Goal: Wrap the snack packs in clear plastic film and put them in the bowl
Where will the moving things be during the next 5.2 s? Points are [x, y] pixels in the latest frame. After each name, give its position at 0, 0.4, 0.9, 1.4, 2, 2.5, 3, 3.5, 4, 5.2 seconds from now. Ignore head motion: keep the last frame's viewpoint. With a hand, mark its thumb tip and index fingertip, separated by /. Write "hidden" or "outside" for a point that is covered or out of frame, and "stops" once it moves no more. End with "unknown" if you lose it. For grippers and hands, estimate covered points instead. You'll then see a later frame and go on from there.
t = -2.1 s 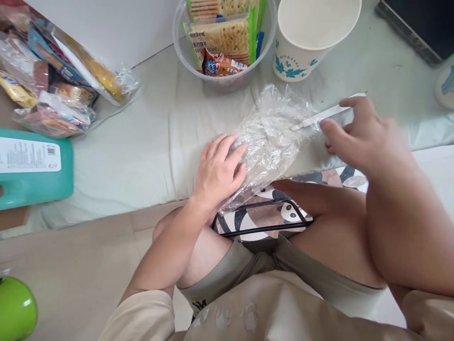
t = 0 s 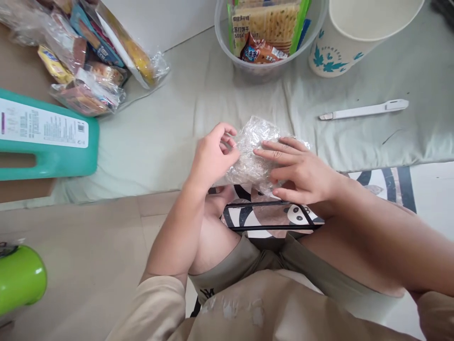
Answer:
clear plastic film: [255, 152] [272, 158] [288, 131] [291, 128] [287, 131] [287, 130] [295, 126] [297, 132] [298, 130] [301, 151]
left hand: [233, 151]/[236, 135] [249, 153]/[255, 148] [259, 126]/[245, 104] [271, 132]/[259, 130] [267, 123]/[258, 119] [262, 131]/[251, 124] [258, 123]/[242, 101] [294, 121]/[295, 102] [300, 119]/[308, 118] [305, 140]/[294, 131]
right hand: [272, 188]/[276, 185] [290, 150]/[294, 141] [324, 119]/[340, 101] [308, 122]/[314, 124] [314, 124]/[315, 119] [311, 126]/[322, 108] [320, 123]/[337, 134] [315, 139]/[321, 152] [305, 125]/[295, 133] [295, 134]/[300, 142]

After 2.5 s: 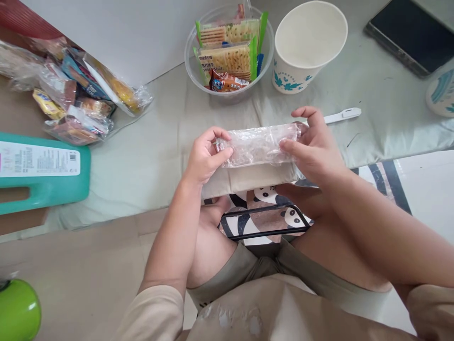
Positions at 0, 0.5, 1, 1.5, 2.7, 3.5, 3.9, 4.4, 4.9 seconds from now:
clear plastic film: [258, 146] [263, 142] [263, 149] [265, 146] [273, 163] [265, 138] [266, 137] [320, 5] [304, 40]
left hand: [236, 149]/[228, 142] [233, 141]/[217, 124] [257, 141]/[260, 122] [262, 139]/[274, 135] [272, 154]/[266, 146] [264, 146]/[247, 118] [263, 157]/[255, 152] [300, 33]/outside outside
right hand: [276, 142]/[285, 125] [279, 141]/[300, 146] [270, 158]/[286, 164] [267, 143]/[265, 148] [265, 149]/[272, 154] [270, 133]/[274, 152] [279, 122]/[287, 152] [320, 99]/[319, 124] [329, 96]/[320, 123]

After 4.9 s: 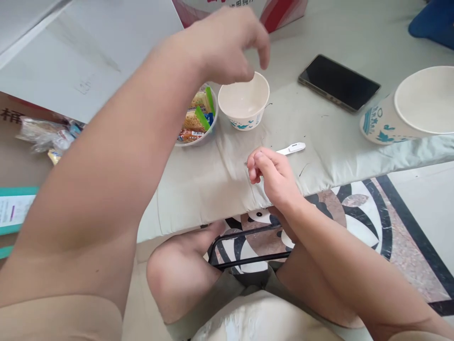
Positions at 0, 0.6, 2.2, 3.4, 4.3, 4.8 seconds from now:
left hand: [233, 73]/[255, 70] [236, 101]/[242, 81] [239, 109]/[248, 96] [250, 113]/[261, 109] [144, 177]/[133, 205] [107, 184]/[108, 202]
right hand: [249, 155]/[251, 173] [248, 158]/[250, 175] [239, 169]/[241, 185] [235, 169]/[243, 186] [208, 193]/[216, 199] [111, 163]/[125, 144]

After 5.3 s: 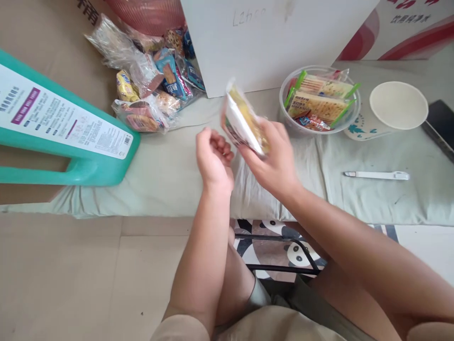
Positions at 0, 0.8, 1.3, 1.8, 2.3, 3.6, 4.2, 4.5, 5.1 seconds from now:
clear plastic film: [245, 121] [348, 161] [319, 146] [328, 152] [336, 159] [313, 161] [319, 173] [327, 175] [330, 177]
yellow snack pack: [250, 118] [373, 167] [333, 150] [338, 154] [337, 163] [307, 166] [308, 173] [314, 175] [315, 175]
white utility knife: [377, 175] [377, 175] [357, 172] [336, 177] [330, 182] [349, 166] [378, 168] stops
left hand: [210, 126]/[215, 141] [332, 172]/[312, 154] [325, 167]/[272, 122] [330, 166]/[280, 142] [328, 176]/[296, 151] [299, 162]/[271, 163] [302, 177]/[301, 164] [306, 174]/[307, 170] [306, 177]/[315, 175]
right hand: [243, 147]/[246, 123] [327, 176]/[330, 177] [362, 174]/[360, 156] [350, 179]/[327, 181] [330, 182]/[315, 192] [351, 168]/[342, 161] [333, 180]/[321, 182] [340, 181]/[334, 186] [338, 181]/[334, 185]

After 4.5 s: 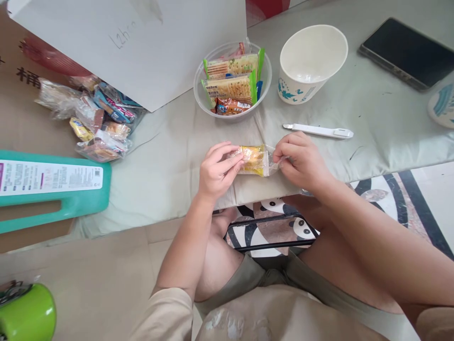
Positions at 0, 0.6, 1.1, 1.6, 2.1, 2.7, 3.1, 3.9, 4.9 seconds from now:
clear plastic film: [253, 159] [256, 160] [247, 158] [257, 157] [247, 141] [243, 156] [243, 162] [238, 166] [231, 167]
left hand: [241, 161]/[245, 157] [242, 165]/[249, 160] [194, 160]/[187, 153] [241, 174]/[237, 161] [218, 142]/[221, 154] [208, 139]/[205, 151] [207, 139]/[204, 154] [197, 149]/[200, 152] [179, 134]/[184, 147]
right hand: [281, 157]/[275, 164] [282, 158]/[277, 163] [303, 146]/[296, 145] [287, 137]/[283, 142] [262, 150]/[253, 147] [262, 192]/[259, 195] [264, 208]/[265, 214] [240, 227]/[245, 230] [239, 233]/[241, 227]

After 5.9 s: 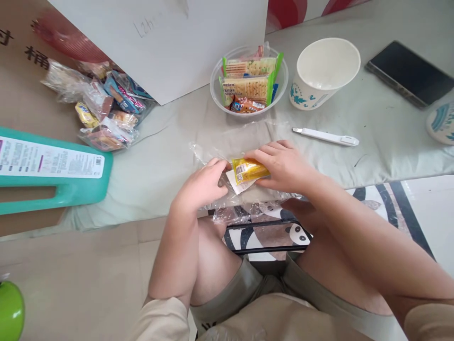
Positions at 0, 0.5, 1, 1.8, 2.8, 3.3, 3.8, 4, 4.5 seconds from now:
clear plastic film: [245, 180] [245, 180] [250, 181] [259, 171] [259, 171] [259, 171] [259, 171] [259, 171] [245, 174]
yellow snack pack: [252, 170] [258, 172] [280, 159] [267, 6] [257, 44] [240, 43] [246, 66] [248, 73] [246, 72]
white snack pack: [238, 183] [240, 175] [260, 161] [255, 51] [246, 78] stops
left hand: [221, 186]/[230, 174] [232, 173]/[233, 174] [239, 174]/[237, 166] [235, 174]/[237, 164] [236, 174]/[239, 165] [237, 174]/[239, 165] [237, 174]/[240, 165] [237, 174]/[240, 165] [230, 170]/[232, 160]
right hand: [257, 177]/[247, 160] [264, 177]/[253, 162] [272, 175]/[271, 149] [256, 51]/[257, 32] [251, 73]/[263, 59] [236, 59]/[245, 39] unknown

